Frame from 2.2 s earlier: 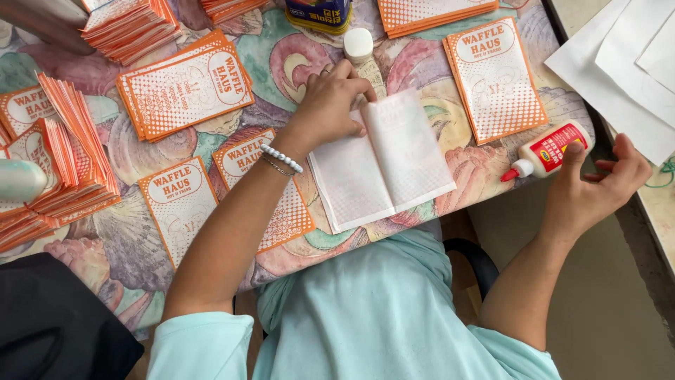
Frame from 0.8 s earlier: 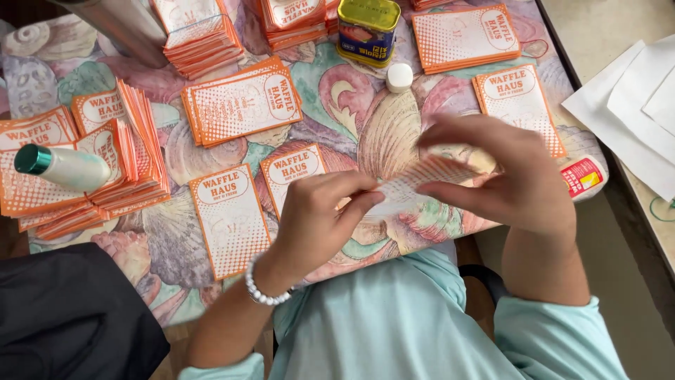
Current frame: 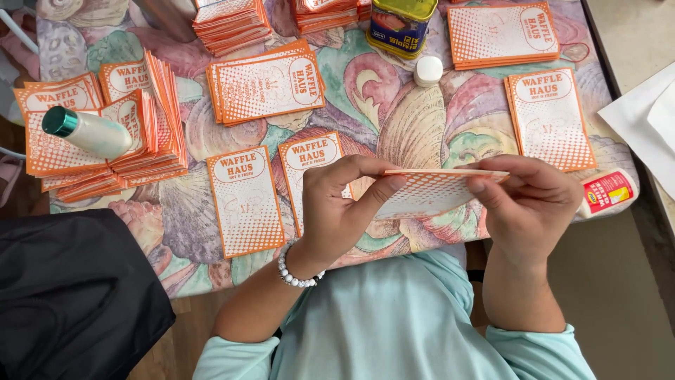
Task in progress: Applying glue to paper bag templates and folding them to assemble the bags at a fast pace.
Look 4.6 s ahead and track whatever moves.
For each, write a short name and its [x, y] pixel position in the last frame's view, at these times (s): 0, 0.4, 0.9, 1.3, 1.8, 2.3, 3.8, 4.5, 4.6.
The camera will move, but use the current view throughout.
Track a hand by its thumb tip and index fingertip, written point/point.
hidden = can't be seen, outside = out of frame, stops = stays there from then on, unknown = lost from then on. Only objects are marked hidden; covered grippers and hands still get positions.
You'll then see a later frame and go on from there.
orange and white Waffle Haus paper bag: [435, 192] [438, 203] [422, 200] [421, 197] [422, 196] [422, 196] [431, 201] stops
left hand: [401, 177]/[396, 172] [401, 190]/[400, 188] [375, 194]/[381, 156] [380, 210]/[381, 174] [376, 208]/[382, 173] [375, 208]/[380, 165] [404, 172]/[408, 133] [398, 188]/[400, 151] [398, 189]/[398, 150]
right hand: [471, 177]/[489, 159] [477, 178]/[499, 161] [427, 151]/[430, 132] [425, 141]/[423, 120] [410, 169]/[407, 157] [441, 157]/[433, 143] [470, 212]/[509, 168] [457, 211]/[473, 162] [457, 212]/[470, 165]

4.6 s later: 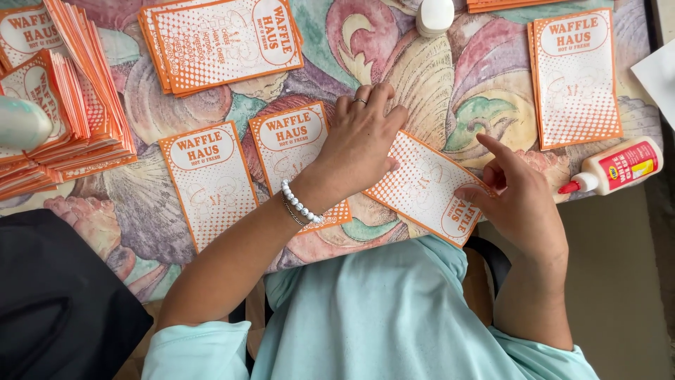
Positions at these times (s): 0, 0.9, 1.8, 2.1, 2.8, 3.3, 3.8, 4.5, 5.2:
orange and white Waffle Haus paper bag: [430, 188] [449, 191] [432, 170] stops
left hand: [395, 168]/[396, 123] [389, 178]/[387, 176] [379, 210]/[375, 154] [377, 210]/[377, 155] [376, 212]/[374, 153] [373, 213]/[373, 154] [375, 211]/[373, 155] [379, 194]/[377, 151] [351, 165]/[344, 170]
right hand: [462, 194]/[479, 139] [485, 170]/[516, 111] [395, 201]/[398, 188] [397, 197]/[404, 188] [443, 179]/[450, 175] [483, 162]/[473, 150] [515, 148]/[505, 111] [518, 163]/[532, 169] [408, 204]/[410, 197]

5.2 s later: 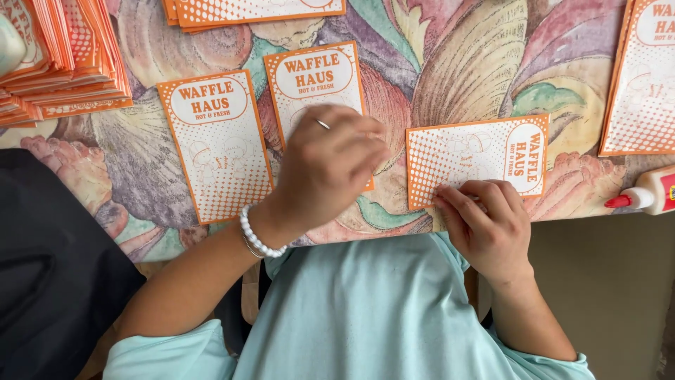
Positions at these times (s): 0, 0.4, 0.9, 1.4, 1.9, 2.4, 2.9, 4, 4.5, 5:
left hand: [390, 147]/[382, 151] [414, 241]/[430, 168] [415, 196]/[426, 166] [401, 134]/[411, 95] [416, 182]/[430, 166] [493, 319]/[533, 200] [462, 356]/[485, 137] [599, 265]/[658, 114] outside/[455, 360] [425, 213]/[373, 228]
right hand: [439, 196]/[443, 188] [440, 195]/[444, 192] [440, 197]/[444, 194] [439, 197]/[444, 195] [543, 218]/[560, 172] [657, 240]/[637, 85] outside [530, 334]/[474, 221] [453, 309]/[415, 195] [578, 153]/[529, 181]

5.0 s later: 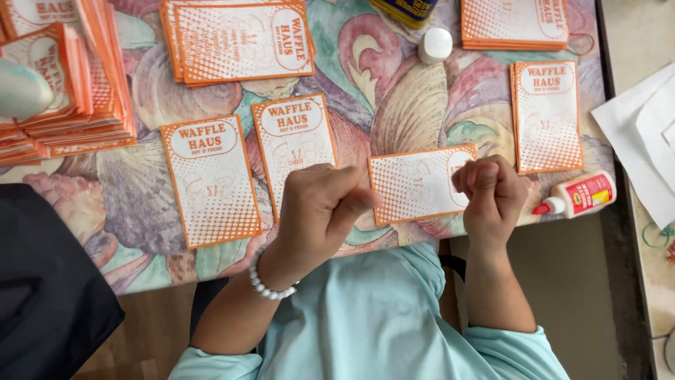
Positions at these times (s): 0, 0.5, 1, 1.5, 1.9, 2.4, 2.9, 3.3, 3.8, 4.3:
orange and white Waffle Haus paper bag: [424, 185] [425, 185] [423, 190] [422, 191] [414, 203] [418, 180] [417, 192] [389, 184] [376, 168] [377, 179]
left hand: [379, 190]/[344, 216] [380, 183]/[373, 152] [384, 185]/[380, 171] [401, 181]/[397, 186] [381, 187]/[377, 190] [383, 157]/[377, 164] [386, 176]/[383, 178] [352, 174]/[343, 174] [329, 170]/[322, 174] [331, 177]/[321, 182]
right hand: [492, 161]/[466, 189] [410, 166]/[411, 141] [406, 168]/[412, 162] [409, 175]/[412, 178] [440, 172]/[439, 177] [445, 165]/[439, 144] [392, 169]/[398, 171] [461, 161]/[460, 159] [531, 123]/[532, 123] [338, 178]/[334, 175]

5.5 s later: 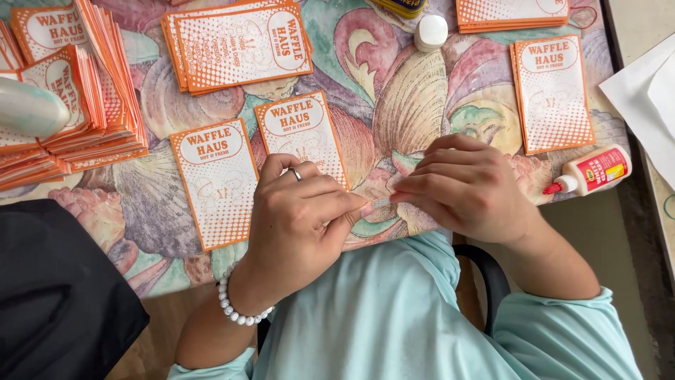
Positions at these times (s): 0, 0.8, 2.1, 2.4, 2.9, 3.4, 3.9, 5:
orange and white Waffle Haus paper bag: [411, 190] [415, 152] [441, 98] [446, 102] [491, 98] [583, 83] [564, 89] [556, 90]
left hand: [371, 200]/[364, 208] [357, 183]/[349, 189] [377, 163]/[371, 164] [373, 174]/[366, 169] [352, 189]/[321, 133] [342, 196]/[336, 200] [337, 196]/[335, 194] [357, 194]/[350, 194]
right hand: [394, 202]/[402, 188] [564, 119]/[551, 137] [474, 139]/[471, 192] [466, 147]/[437, 98] [495, 105]/[485, 102] [604, 61]/[602, 76] [641, 53]/[621, 74] [558, 150]/[544, 132]

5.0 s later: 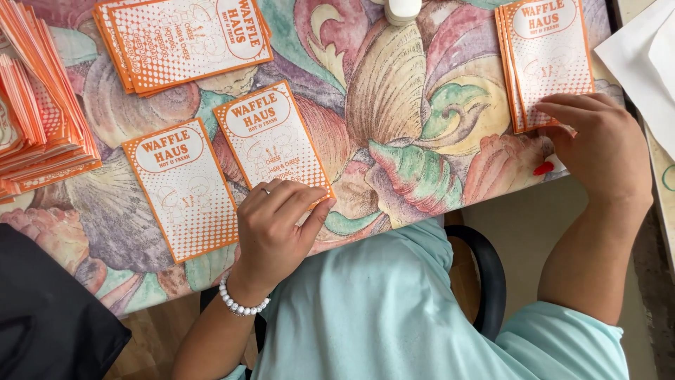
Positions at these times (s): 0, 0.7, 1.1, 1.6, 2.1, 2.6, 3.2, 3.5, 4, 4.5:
left hand: [331, 196]/[325, 196] [330, 197]/[326, 195] [298, 210]/[293, 222] [367, 235]/[368, 226] [365, 270]/[392, 144] [468, 281]/[486, 221] [352, 251]/[369, 191] [478, 194]/[486, 131] [520, 174]/[538, 120] [519, 177]/[536, 121]
right hand: [553, 126]/[538, 106] [547, 125]/[539, 122] unknown

